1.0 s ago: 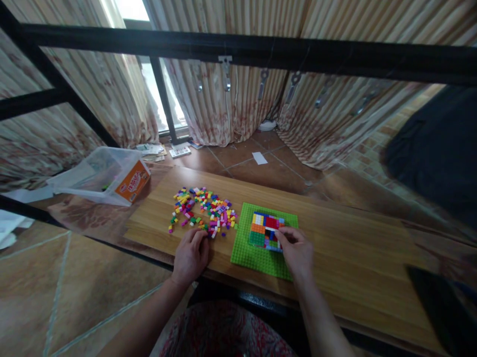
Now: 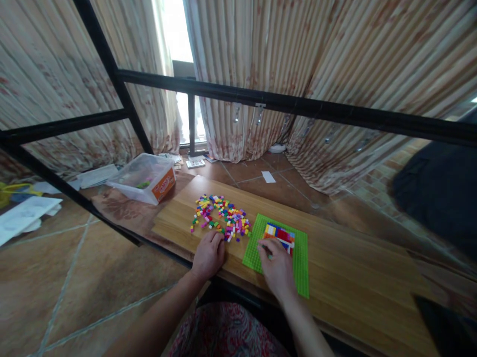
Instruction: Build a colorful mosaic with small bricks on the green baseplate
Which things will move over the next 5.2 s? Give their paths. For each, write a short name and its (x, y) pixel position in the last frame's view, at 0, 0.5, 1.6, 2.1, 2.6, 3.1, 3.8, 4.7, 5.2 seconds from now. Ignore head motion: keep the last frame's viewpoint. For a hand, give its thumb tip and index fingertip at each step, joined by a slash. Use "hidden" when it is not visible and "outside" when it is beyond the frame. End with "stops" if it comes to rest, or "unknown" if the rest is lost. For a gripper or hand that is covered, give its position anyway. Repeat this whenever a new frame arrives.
small blue brick: hidden hidden hidden (228, 214) (289, 261) (290, 247) (286, 244) hidden hidden
right hand: (261, 246)/(256, 245) (250, 220)/(246, 220) (231, 208)/(229, 211) (229, 213)/(224, 216) (292, 265)/(288, 262) (294, 248)/(286, 247) (289, 244)/(288, 245) (301, 258)/(293, 260) (238, 248)/(232, 246)

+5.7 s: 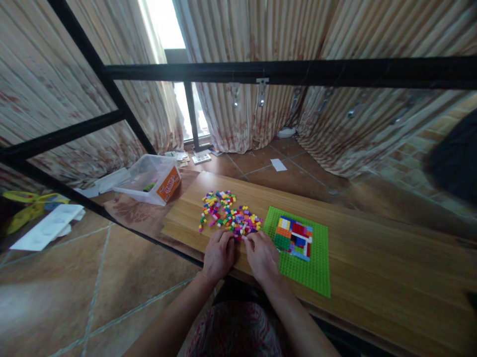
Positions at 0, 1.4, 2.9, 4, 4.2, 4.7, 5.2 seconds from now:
small white brick: (244, 237) (313, 247) (293, 236) (293, 235) hidden hidden hidden
left hand: (233, 239)/(237, 236) (272, 253)/(269, 255) (268, 252)/(268, 255) stops
right hand: (247, 237)/(244, 242) (316, 250)/(310, 249) (298, 241)/(293, 235) (297, 235)/(295, 235) (304, 246)/(298, 243) (271, 255)/(266, 249) (271, 256)/(267, 253)

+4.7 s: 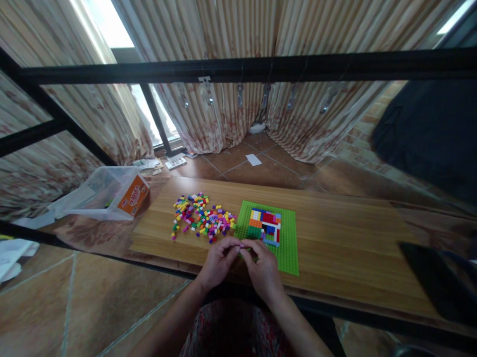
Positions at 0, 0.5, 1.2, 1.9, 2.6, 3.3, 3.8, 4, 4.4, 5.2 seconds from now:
small pink brick: (241, 248) (241, 248) (264, 230) (264, 231) (264, 231) (267, 228) hidden hidden hidden hidden
small red brick: hidden hidden hidden hidden hidden hidden hidden (215, 237) (227, 245) (277, 228)
left hand: (240, 248)/(244, 248) (240, 249)/(244, 250) (241, 249)/(243, 250) (242, 250)/(243, 251) (241, 249)/(244, 251) (239, 251)/(242, 252) (206, 247)/(210, 246) (210, 245)/(213, 242) (209, 243)/(211, 242) (241, 245)/(244, 242)
right hand: (243, 250)/(239, 244) (243, 250)/(240, 248) (267, 231)/(262, 234) (266, 232)/(261, 237) (267, 226)/(269, 231) (268, 226)/(269, 231) (221, 246)/(217, 245) (217, 241)/(214, 240) (229, 247)/(224, 249) (281, 231)/(275, 229)

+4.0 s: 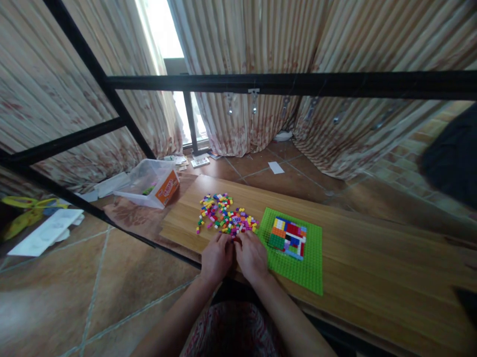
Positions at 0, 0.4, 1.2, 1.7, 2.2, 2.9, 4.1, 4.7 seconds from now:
small red brick: (236, 237) (248, 247) (301, 240) (301, 241) (302, 239) (302, 239) hidden hidden
small purple brick: hidden hidden hidden hidden hidden hidden (293, 266) (308, 252)
left hand: (231, 244)/(234, 242) (230, 242)/(232, 242) (262, 250)/(265, 248) (263, 251)/(266, 249) (263, 251)/(266, 249) (263, 251)/(266, 250) (297, 271)/(295, 267) (271, 253)/(273, 242)
right hand: (238, 242)/(235, 240) (251, 249)/(245, 251) (306, 245)/(299, 241) (305, 241)/(301, 241) (304, 238)/(302, 238) (302, 236)/(301, 239) (298, 274)/(292, 266) (311, 253)/(308, 252)

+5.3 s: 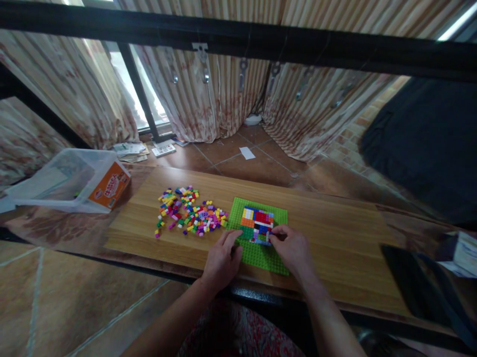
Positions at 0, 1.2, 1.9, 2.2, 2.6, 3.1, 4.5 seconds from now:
left hand: (238, 248)/(243, 233) (237, 248)/(244, 233) (238, 248)/(243, 233) (237, 248)/(243, 233) (237, 249)/(244, 234) (237, 261)/(244, 244) (195, 237)/(199, 232)
right hand: (272, 235)/(270, 235) (271, 235)/(270, 231) (269, 227)/(270, 233) (268, 227)/(269, 233) (286, 231)/(279, 237) (259, 229)/(256, 227) (282, 234)/(277, 234)

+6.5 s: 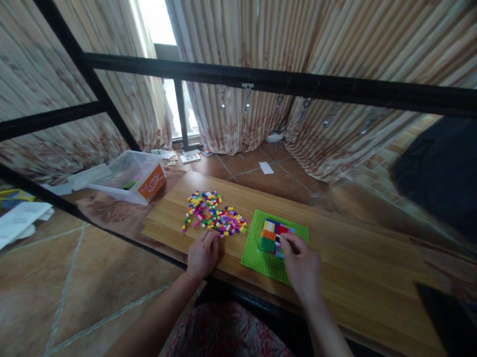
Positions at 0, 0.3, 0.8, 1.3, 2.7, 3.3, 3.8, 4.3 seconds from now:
small lime green brick: hidden (243, 229) (239, 234) (246, 257) (290, 248) (291, 244) (291, 244) hidden
left hand: (216, 238)/(221, 237) (216, 239)/(221, 237) (218, 238)/(220, 234) (242, 254)/(242, 253) (237, 247)/(239, 244) (237, 247)/(239, 244) (238, 248)/(240, 244) (249, 254)/(249, 249)
right hand: (284, 239)/(279, 237) (242, 235)/(242, 228) (241, 236)/(239, 236) (245, 261)/(242, 255) (295, 246)/(291, 244) (295, 241)/(291, 243) (293, 241)/(289, 244) (299, 257)/(289, 254)

